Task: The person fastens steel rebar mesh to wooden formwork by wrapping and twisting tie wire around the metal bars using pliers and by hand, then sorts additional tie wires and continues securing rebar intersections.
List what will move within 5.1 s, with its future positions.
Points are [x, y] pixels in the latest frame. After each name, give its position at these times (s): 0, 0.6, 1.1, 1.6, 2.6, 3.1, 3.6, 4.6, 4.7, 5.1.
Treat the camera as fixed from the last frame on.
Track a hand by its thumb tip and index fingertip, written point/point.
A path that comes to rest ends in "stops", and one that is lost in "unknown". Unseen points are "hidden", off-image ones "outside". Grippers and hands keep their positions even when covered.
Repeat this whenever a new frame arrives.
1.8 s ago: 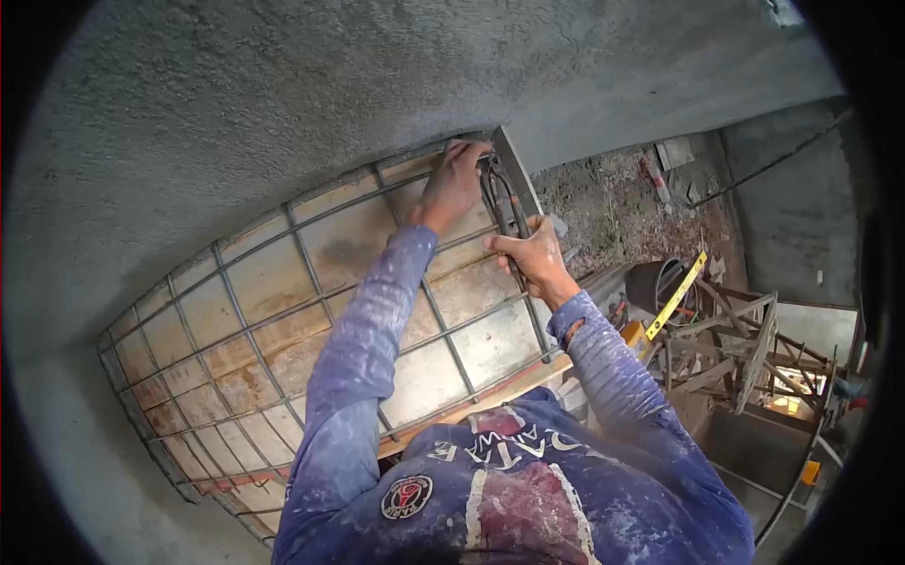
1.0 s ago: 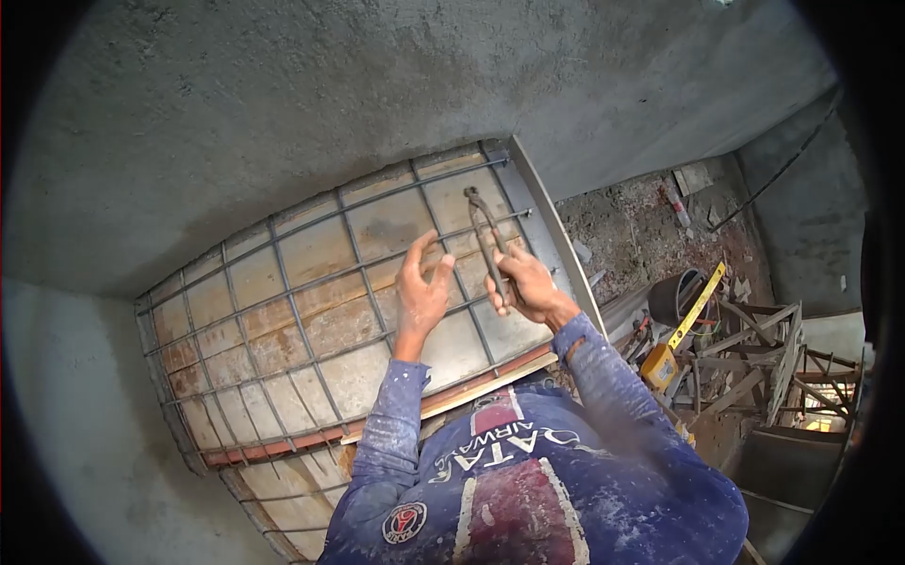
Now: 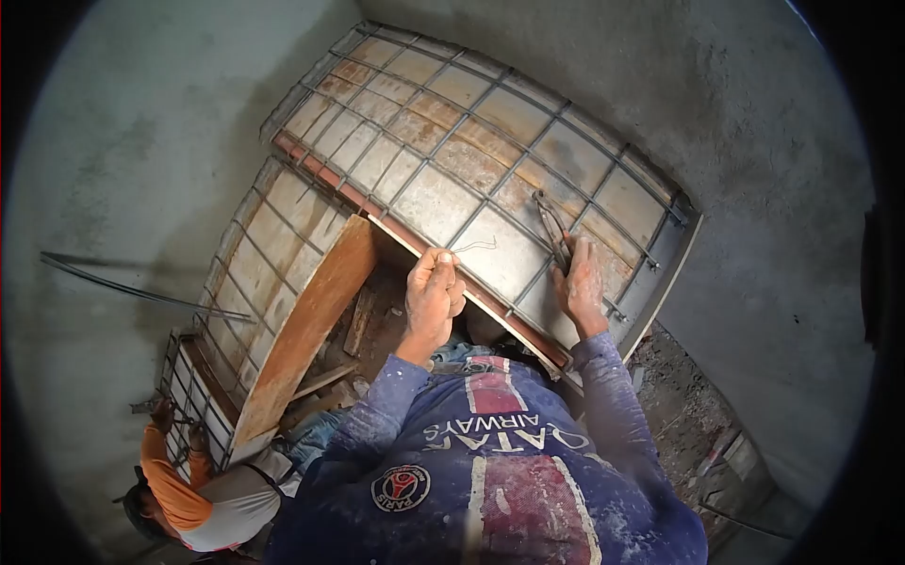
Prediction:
metal pincer pliers: [554, 233] [512, 185] [520, 190] [516, 189] [554, 194] [555, 208] stops
thin tie wire: [471, 247] hidden hidden hidden hidden [423, 197] [510, 261] [523, 288] [510, 273] [489, 278]
left hand: [444, 252]/[455, 263] [337, 140]/[337, 133] [347, 119]/[351, 109] [345, 116]/[347, 111] [345, 125]/[343, 112] [400, 195]/[411, 208] [503, 268]/[502, 288] [503, 273]/[518, 255] [501, 278]/[522, 264] [490, 268]/[488, 271]
right hand: [558, 269]/[569, 237] [515, 216]/[530, 197] [507, 220]/[525, 205] [505, 219]/[523, 205] [549, 224]/[570, 202] [475, 200]/[467, 207] [541, 234]/[536, 233] [549, 280]/[542, 277] [511, 274]/[512, 274] [495, 283]/[497, 289]

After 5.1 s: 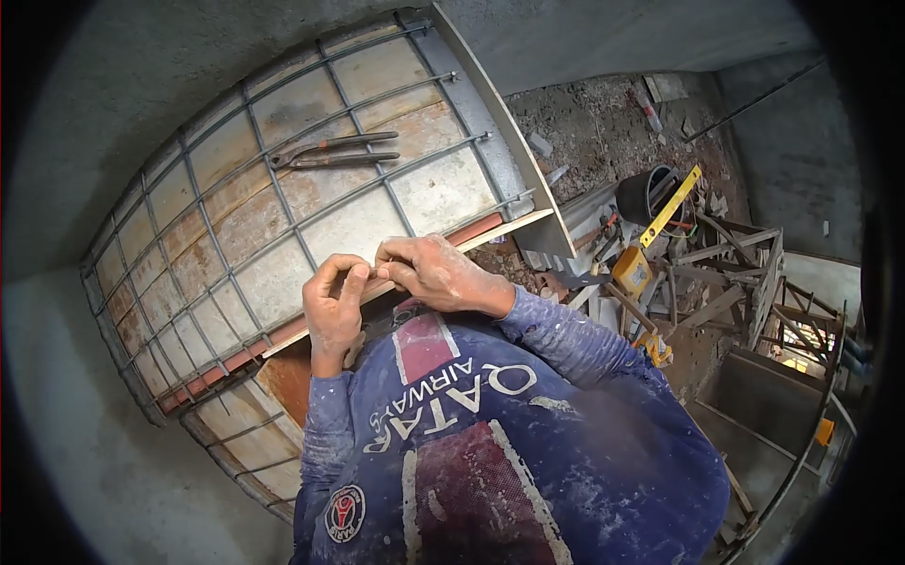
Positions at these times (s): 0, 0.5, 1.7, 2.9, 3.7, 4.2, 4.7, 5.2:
thin tie wire: [373, 271] hidden hidden hidden [420, 238] stops
left hand: [363, 265]/[366, 267] [385, 261]/[383, 260] [393, 260]/[390, 260] [411, 256]/[406, 248] [411, 260]/[404, 244] [413, 261]/[412, 243] [410, 261]/[409, 251] [412, 253]/[408, 247]
right hand: [382, 269]/[389, 266] [527, 191]/[530, 188] [521, 198]/[523, 191] [470, 188]/[467, 186] [430, 226]/[429, 221] [423, 227]/[423, 221] [421, 229]/[417, 215] [432, 243]/[437, 223]

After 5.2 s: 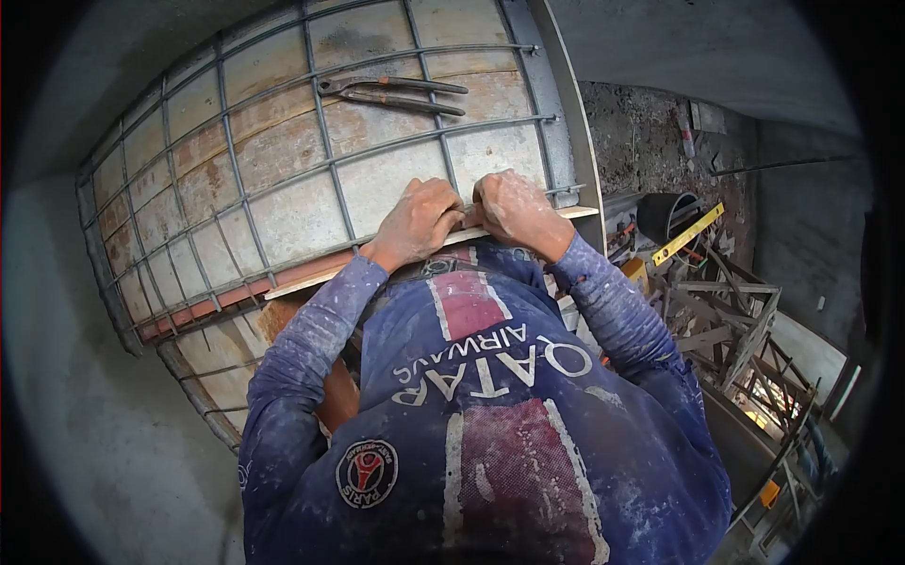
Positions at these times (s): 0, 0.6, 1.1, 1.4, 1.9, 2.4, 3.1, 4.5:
thin tie wire: [468, 208] [469, 212] [468, 214] [464, 226] [466, 227] [462, 225] [462, 224] [459, 165]
left hand: [456, 218]/[453, 211] [456, 219]/[456, 212] [460, 213]/[457, 210] [459, 212]/[456, 210] [455, 213]/[457, 208] [458, 213]/[456, 208] [455, 215]/[456, 210] [451, 216]/[448, 174]
right hand: [477, 212]/[487, 193] [484, 203]/[483, 210] [480, 208]/[478, 214] [473, 231]/[464, 227] [479, 236]/[473, 231] [474, 237]/[467, 232] [476, 240]/[466, 232] [458, 196]/[474, 198]

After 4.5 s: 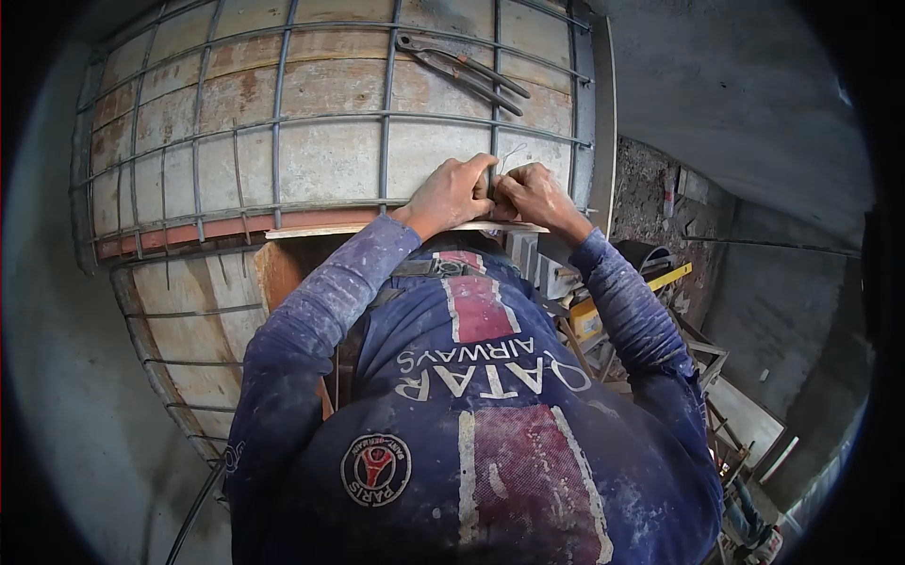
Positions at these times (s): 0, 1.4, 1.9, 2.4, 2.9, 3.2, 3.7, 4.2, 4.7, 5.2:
metal pincer pliers: [462, 71] [549, 176] [530, 173] [531, 191] [530, 219] [524, 215] [518, 224] [515, 220] [515, 221] [520, 214]
thin tie wire: [506, 160] [501, 168] [493, 172] [498, 184] [484, 197] [480, 200] [487, 198] [479, 200] hidden hidden
right hand: [497, 187]/[506, 194] [577, 179]/[573, 160] [553, 171]/[548, 154] [557, 183]/[555, 165] [579, 272]/[577, 210] [570, 235]/[567, 208] [558, 275]/[551, 227] [556, 266]/[554, 218] [544, 240]/[556, 243] [572, 244]/[557, 199]

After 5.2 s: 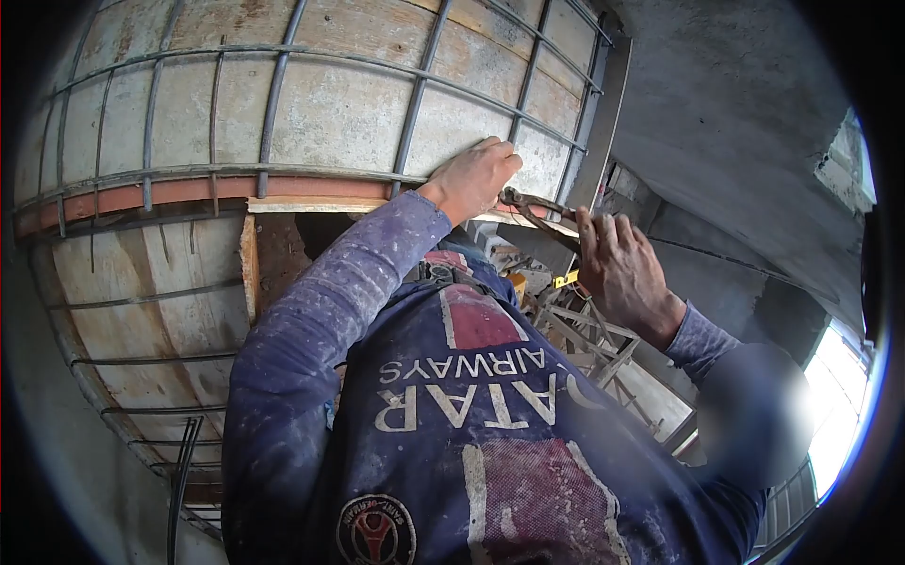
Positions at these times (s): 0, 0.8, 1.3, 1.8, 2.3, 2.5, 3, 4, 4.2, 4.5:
metal pincer pliers: [552, 220] [549, 235] [553, 216] [547, 224] [560, 237] [555, 241] [552, 205] [506, 57] [453, 25] [401, 25]
thin tie wire: hidden hidden hidden hidden [510, 195] [512, 198] [501, 181] [473, 141] [476, 138] hidden
left hand: [493, 193]/[509, 170] [497, 196]/[510, 172] [495, 194]/[509, 170] [491, 194]/[511, 168] [494, 196]/[515, 167] [496, 199]/[516, 168] [549, 168]/[546, 151] [475, 157]/[463, 170] [480, 156]/[463, 167] [456, 140]/[451, 152]
right hand: [593, 257]/[588, 213] [579, 235]/[559, 271] [602, 248]/[593, 202] [566, 250]/[587, 255] [586, 242]/[578, 254] [582, 251]/[577, 250] [595, 231]/[562, 210] [536, 103]/[539, 80] [497, 69]/[495, 47] [461, 62]/[465, 34]

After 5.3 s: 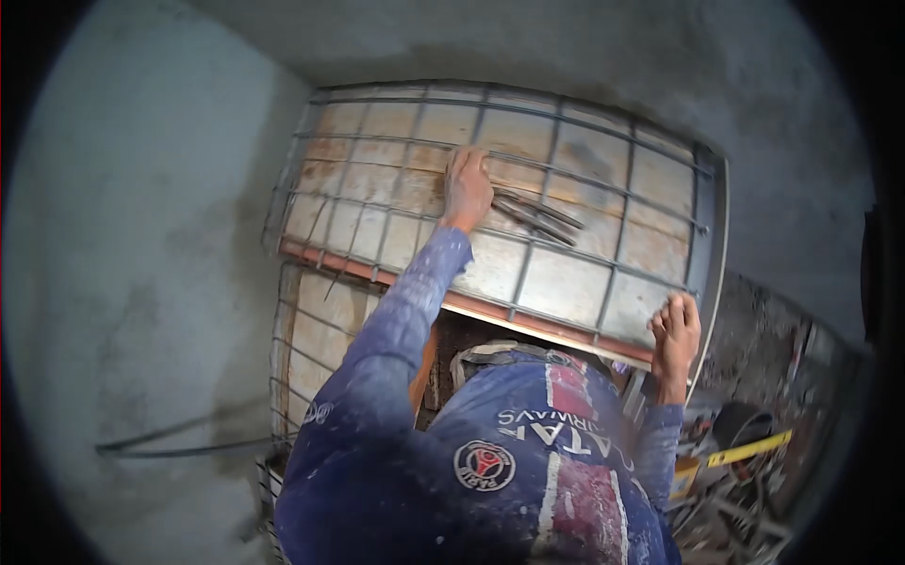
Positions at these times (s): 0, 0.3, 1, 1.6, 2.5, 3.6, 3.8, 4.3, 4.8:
thin tie wire: hidden hidden hidden hidden hidden [631, 287] [634, 288] [625, 280] [619, 271]
left hand: [485, 166]/[486, 153] [456, 157]/[456, 145] [437, 111]/[441, 97] [432, 109]/[433, 102] [428, 154]/[408, 142] [613, 277]/[622, 274] [611, 270]/[615, 260] [599, 253]/[609, 246] [605, 256]/[609, 251]
right hand: [676, 297]/[669, 298] [670, 293]/[663, 295] [679, 280]/[671, 284] [671, 271]/[664, 278] [665, 264]/[660, 272] [644, 298]/[641, 295] [651, 300]/[647, 298] [635, 290]/[635, 290] [624, 285]/[626, 282]

